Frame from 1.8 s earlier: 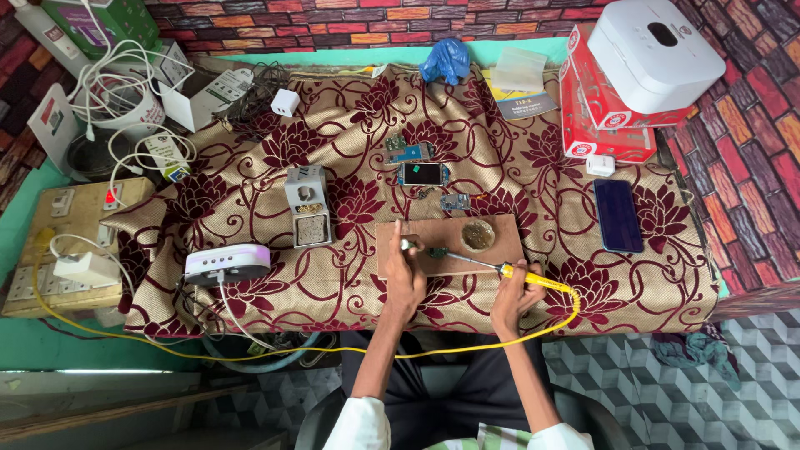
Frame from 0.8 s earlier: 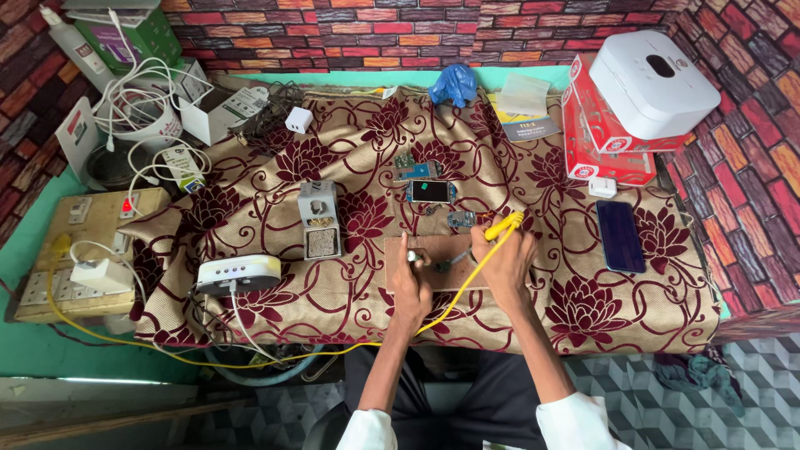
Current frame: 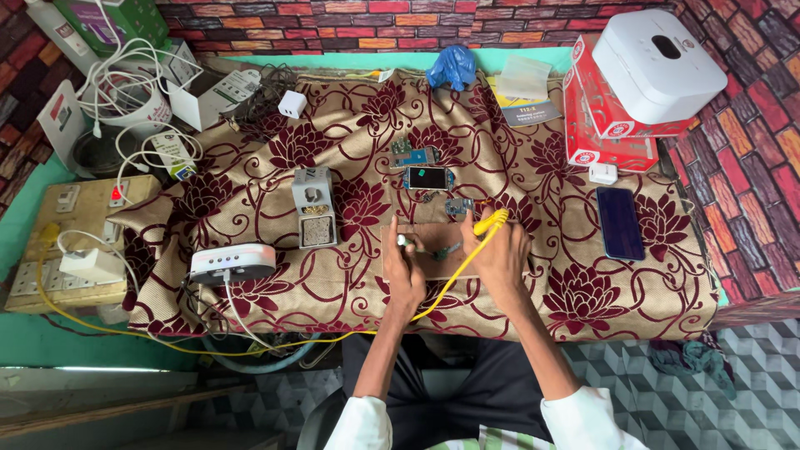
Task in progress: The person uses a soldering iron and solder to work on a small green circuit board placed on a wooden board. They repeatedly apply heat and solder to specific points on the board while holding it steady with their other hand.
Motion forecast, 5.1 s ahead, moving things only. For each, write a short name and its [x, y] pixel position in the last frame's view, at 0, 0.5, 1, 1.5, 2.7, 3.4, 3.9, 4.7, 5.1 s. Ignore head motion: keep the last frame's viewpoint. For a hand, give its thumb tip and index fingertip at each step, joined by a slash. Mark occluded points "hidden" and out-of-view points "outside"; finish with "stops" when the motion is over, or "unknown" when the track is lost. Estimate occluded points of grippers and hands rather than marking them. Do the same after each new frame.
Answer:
yellow soldering iron: [482, 226] [492, 233] [496, 247] [553, 294] [554, 334] [563, 344] [554, 350] stops
green and white solder tube: [404, 244] [402, 242] [400, 244] [395, 253] [426, 272] [401, 272] [403, 276] [422, 241] [418, 244]
left hand: [408, 247]/[394, 218] [407, 246]/[390, 216] [402, 254]/[380, 215] [403, 253]/[390, 229] [421, 274]/[424, 266] [400, 272]/[399, 268] [402, 277]/[402, 274] [450, 285]/[441, 246] [436, 290]/[425, 234]
right hand: [466, 219]/[483, 221] [470, 227]/[494, 244] [473, 238]/[494, 247] [550, 290]/[554, 295] [555, 332]/[556, 337] [566, 346]/[565, 347] [558, 353]/[560, 349] [556, 352]/[565, 350] [558, 357]/[566, 354]

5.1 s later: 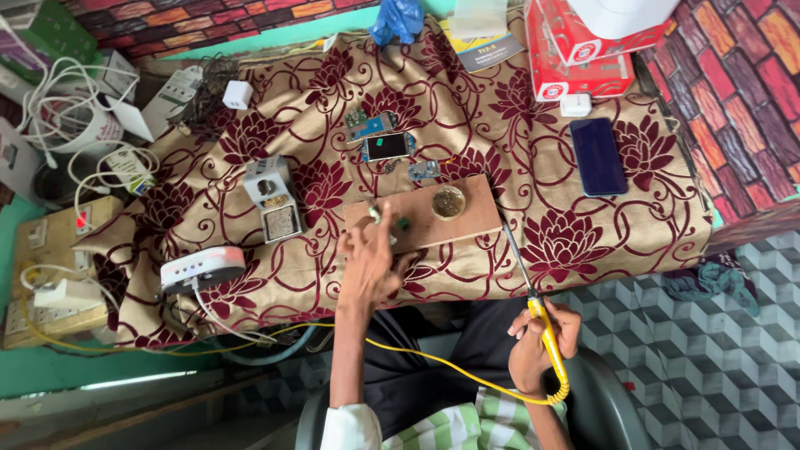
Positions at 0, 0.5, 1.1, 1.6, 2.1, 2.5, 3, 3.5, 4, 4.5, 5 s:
yellow soldering iron: [538, 310] [531, 311] [536, 313] [531, 311] [528, 310] [518, 288] [508, 236] [508, 235] [502, 236] [494, 235] [494, 236]
left hand: [409, 262]/[385, 206] [389, 255]/[400, 207] [388, 217]/[374, 171] [369, 245]/[332, 223] [388, 295]/[357, 260] [388, 270]/[384, 244] [383, 256]/[380, 245] [366, 225]/[373, 218] [380, 226]/[378, 221] [386, 222]/[377, 214] [386, 221]/[377, 213]
right hand: [538, 312]/[546, 308] [531, 314]/[540, 308] [536, 314]/[543, 309] [537, 314]/[544, 312] [529, 311]/[537, 307] [512, 291]/[523, 278] [523, 234]/[515, 237] [538, 226]/[515, 234] [526, 225]/[509, 236] [517, 222]/[501, 235] [514, 222]/[501, 230]

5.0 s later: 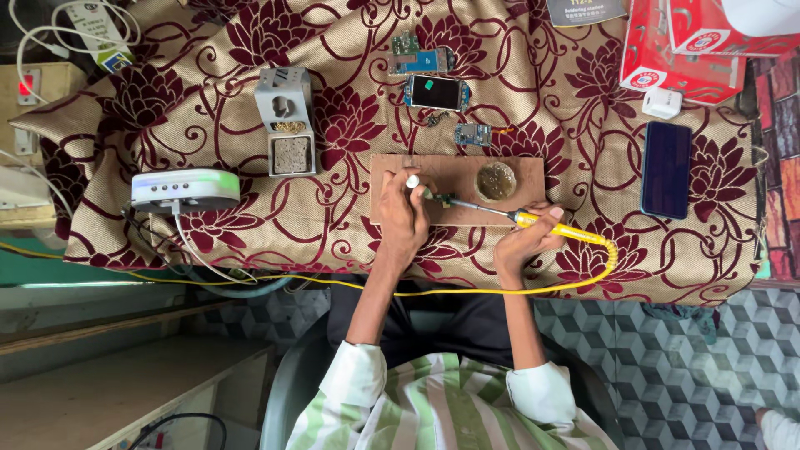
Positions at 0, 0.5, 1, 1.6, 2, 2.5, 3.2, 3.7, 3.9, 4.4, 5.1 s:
yellow soldering iron: [528, 220] [521, 217] [496, 188] [486, 173] [496, 156] [479, 150] [486, 148] [490, 173] [490, 176] [488, 177] [583, 233]
green and white solder tube: [419, 186] [419, 186] [417, 185] [417, 183] [418, 186] [418, 184] [402, 168] [422, 168] [428, 168] [435, 166] [419, 157]
left hand: [422, 183]/[414, 169] [422, 184]/[415, 170] [421, 182]/[415, 168] [421, 180]/[414, 166] [418, 182]/[415, 168] [413, 180]/[406, 169] [395, 162]/[396, 144] [409, 163]/[419, 144] [413, 167]/[426, 145] [427, 177]/[438, 137] [416, 171]/[408, 129]
right hand: [557, 213]/[535, 215] [539, 208]/[530, 215] [484, 176]/[488, 195] [475, 160]/[487, 177] [479, 145]/[493, 158] [468, 141]/[481, 150] [477, 141]/[491, 152] [478, 157]/[490, 165] [477, 157]/[490, 167] [472, 159]/[483, 171] [578, 207]/[581, 231]

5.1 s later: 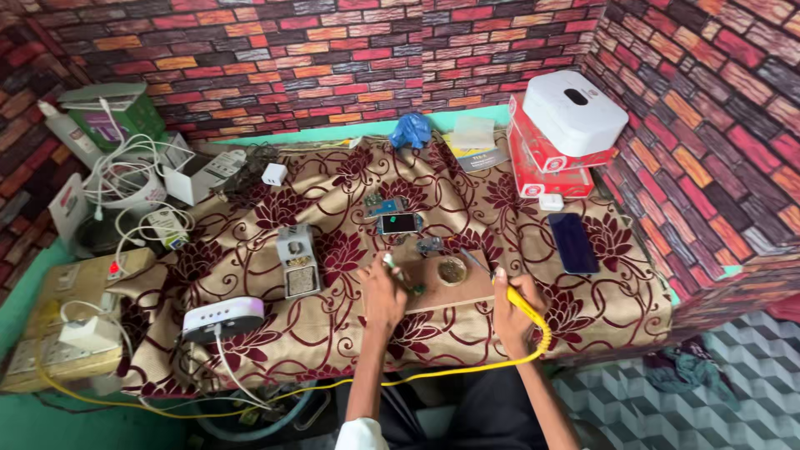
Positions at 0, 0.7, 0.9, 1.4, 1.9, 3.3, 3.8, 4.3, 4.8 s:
yellow soldering iron: [510, 292] [486, 297] [491, 298] [488, 301] [489, 300] [489, 301] [484, 298] [479, 287] [458, 250]
right hand: [499, 275]/[509, 292] [474, 281]/[485, 295] [480, 283]/[488, 298] [503, 285]/[493, 308] [509, 288]/[497, 310] [506, 287]/[490, 304] [484, 299]/[493, 294] [485, 277]/[487, 283] [446, 246]/[452, 258]

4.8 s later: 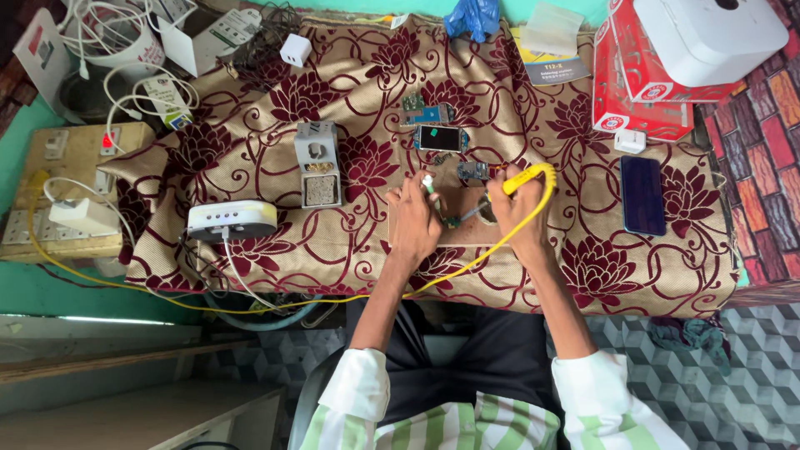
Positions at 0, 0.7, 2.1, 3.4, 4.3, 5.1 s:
yellow soldering iron: [512, 185] [495, 203] [496, 213] [569, 280] [559, 294] [547, 271]
green and white solder tube: [431, 191] [429, 194] [416, 191] [422, 221] [407, 198] [425, 196]
left hand: [435, 200]/[428, 175] [432, 199]/[423, 174] [418, 205]/[413, 175] [417, 230]/[424, 208] [408, 201]/[408, 180] [421, 206]/[418, 192]
right hand: [498, 177]/[502, 193] [465, 198]/[488, 204] [486, 200]/[499, 208] [570, 295]/[579, 283] [576, 307]/[573, 293] [572, 269]/[558, 272]

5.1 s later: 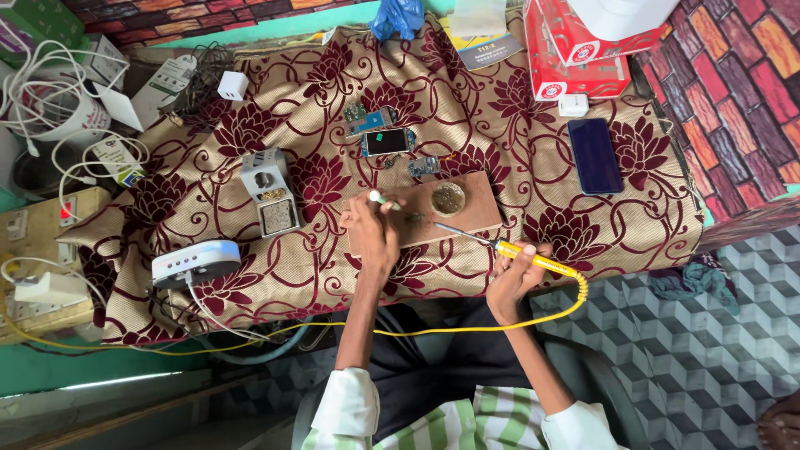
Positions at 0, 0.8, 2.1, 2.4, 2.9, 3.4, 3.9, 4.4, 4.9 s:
yellow soldering iron: [509, 250] [480, 232] [452, 184] [440, 182] [443, 174] [450, 177] [429, 169] [431, 176] [435, 170]
green and white solder tube: [381, 201] [385, 209] [386, 203] [380, 201] [382, 200] [371, 201] [364, 218] stops
left hand: [379, 211]/[373, 198] [386, 219]/[381, 197] [387, 219]/[380, 193] [384, 214]/[378, 190] [383, 213]/[376, 190] [373, 219]/[366, 194] [367, 243]/[377, 228] [536, 330]/[547, 325] [450, 315]/[452, 311]
right hand: [531, 244]/[520, 250] [491, 218]/[488, 230] [436, 179]/[449, 192] [421, 180]/[437, 186] [424, 177]/[440, 179] [429, 181]/[442, 186] [418, 185]/[433, 186] [417, 191]/[432, 183] [423, 178]/[435, 176]

